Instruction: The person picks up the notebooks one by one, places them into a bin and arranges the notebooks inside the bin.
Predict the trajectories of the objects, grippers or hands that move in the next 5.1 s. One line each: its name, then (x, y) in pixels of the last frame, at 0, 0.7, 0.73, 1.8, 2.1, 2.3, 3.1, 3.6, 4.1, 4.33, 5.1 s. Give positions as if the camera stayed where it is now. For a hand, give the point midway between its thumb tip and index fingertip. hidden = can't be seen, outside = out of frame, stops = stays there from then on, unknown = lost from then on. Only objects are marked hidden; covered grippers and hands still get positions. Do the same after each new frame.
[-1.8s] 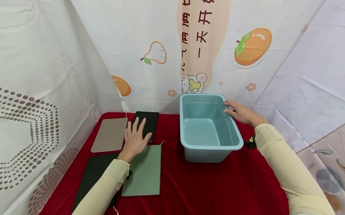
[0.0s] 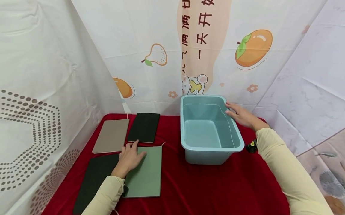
light green notebook: (144, 171) (144, 171) (144, 171) (144, 171) (144, 171) (144, 171) (144, 170) (144, 170) (144, 169) (145, 168) (146, 156)
left hand: (139, 147) (136, 152) (136, 152) (134, 157) (133, 155) (132, 155) (134, 157) (133, 157) (134, 156) (135, 154) (133, 143)

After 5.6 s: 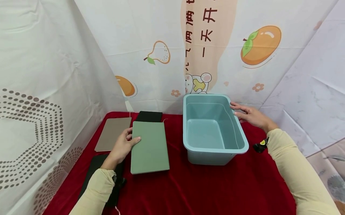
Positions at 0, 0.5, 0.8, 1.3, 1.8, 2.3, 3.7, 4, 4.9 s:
light green notebook: (149, 147) (149, 139) (151, 132) (154, 125) (159, 121) (165, 117) (185, 108) (188, 107) (195, 103)
left hand: (134, 133) (133, 125) (134, 118) (137, 112) (142, 106) (147, 101) (169, 90) (173, 90) (180, 86)

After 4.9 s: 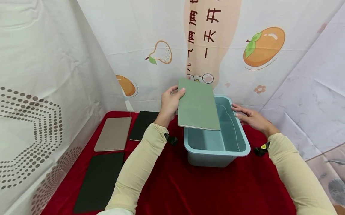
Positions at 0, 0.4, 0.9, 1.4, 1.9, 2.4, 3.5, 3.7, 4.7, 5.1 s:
light green notebook: (197, 105) (200, 103) (205, 103) (206, 102) (210, 104) (216, 106) (217, 113) (218, 114) (215, 123) (215, 125)
left hand: (182, 86) (184, 85) (189, 85) (191, 84) (195, 86) (202, 88) (206, 94) (207, 95) (205, 106) (204, 108)

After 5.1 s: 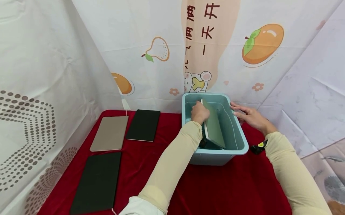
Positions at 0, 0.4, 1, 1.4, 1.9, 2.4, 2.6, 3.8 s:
light green notebook: (213, 124) (212, 126) (213, 128) (212, 128) (213, 128) (213, 129) (213, 129) (209, 135)
left hand: (202, 106) (203, 110) (203, 111) (204, 113) (205, 113) (204, 114) (205, 114) (208, 113)

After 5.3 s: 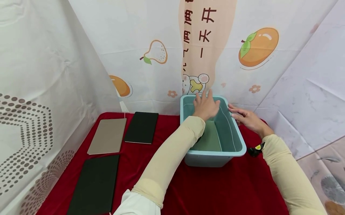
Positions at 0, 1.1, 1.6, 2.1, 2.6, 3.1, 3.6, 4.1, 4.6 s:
left hand: (215, 94) (209, 87) (203, 86) unknown

